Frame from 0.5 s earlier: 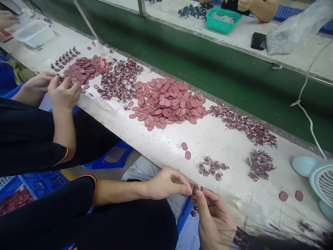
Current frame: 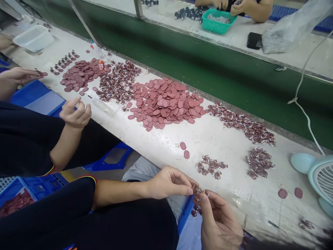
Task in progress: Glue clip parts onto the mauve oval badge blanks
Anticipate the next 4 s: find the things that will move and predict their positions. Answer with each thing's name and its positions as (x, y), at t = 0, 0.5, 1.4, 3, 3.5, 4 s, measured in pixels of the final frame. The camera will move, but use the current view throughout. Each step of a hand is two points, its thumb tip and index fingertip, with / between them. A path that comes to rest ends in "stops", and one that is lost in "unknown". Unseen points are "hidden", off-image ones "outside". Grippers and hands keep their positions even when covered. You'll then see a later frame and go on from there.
mauve oval badge blank: (196, 188) (186, 177) (193, 198) (207, 239) hidden hidden
mauve oval badge blank: (183, 146) (183, 146) (183, 146) hidden (183, 144) (175, 141)
small maroon metal clip: (202, 192) (221, 190) (200, 200) (210, 232) hidden hidden
left hand: (195, 197)/(192, 192) (186, 183)/(182, 178) (185, 194)/(183, 188) (185, 149)/(186, 150) (182, 147)/(186, 143) (177, 140)/(177, 136)
right hand: (199, 193)/(204, 192) (221, 188)/(224, 190) (194, 203)/(199, 197) (208, 235)/(212, 234) (185, 217)/(185, 217) (197, 224)/(195, 224)

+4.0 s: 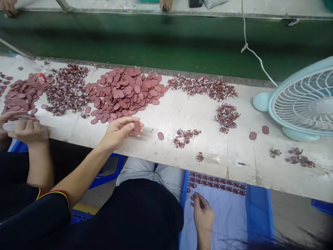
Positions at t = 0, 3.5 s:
mauve oval badge blank: (137, 127) (157, 161)
left hand: (136, 125)/(140, 121) (154, 161)/(163, 156)
right hand: (196, 192)/(196, 193) (193, 161)/(200, 160)

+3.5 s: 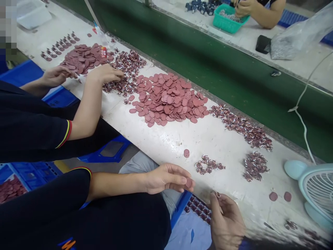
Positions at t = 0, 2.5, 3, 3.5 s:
mauve oval badge blank: (188, 183) (191, 233) hidden hidden
mauve oval badge blank: (186, 153) (184, 148) (190, 151) (184, 162)
small maroon metal clip: (216, 195) (188, 223) hidden hidden
left hand: (188, 183)/(190, 179) (190, 157)/(188, 154) (194, 157)/(191, 150) (186, 165)/(187, 160)
right hand: (211, 194)/(216, 195) (188, 226)/(187, 224) (188, 219)/(186, 219) (210, 222)/(212, 228)

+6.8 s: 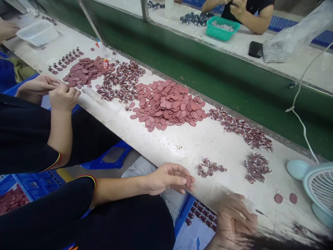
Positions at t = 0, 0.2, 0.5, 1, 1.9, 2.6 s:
mauve oval badge blank: (189, 181) (180, 170) (181, 174) (191, 186) (194, 195) (204, 208)
small maroon metal clip: hidden hidden (205, 177) (206, 200) (201, 193) (212, 211)
left hand: (188, 182)/(189, 177) (180, 171)/(180, 168) (181, 173)/(181, 169) (187, 188)/(187, 180) (191, 202)/(190, 195) (197, 207)/(197, 200)
right hand: (249, 212)/(225, 194) (237, 203)/(224, 213) (201, 178)/(203, 170) (202, 202)/(208, 196) (195, 197)/(199, 196) (208, 215)/(212, 212)

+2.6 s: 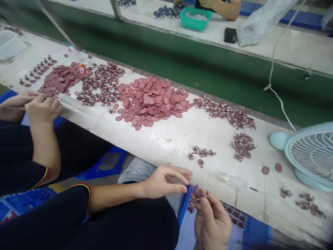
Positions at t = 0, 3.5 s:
left hand: (188, 191)/(188, 185) (156, 146)/(160, 133)
right hand: (200, 198)/(205, 194) (157, 150)/(158, 148)

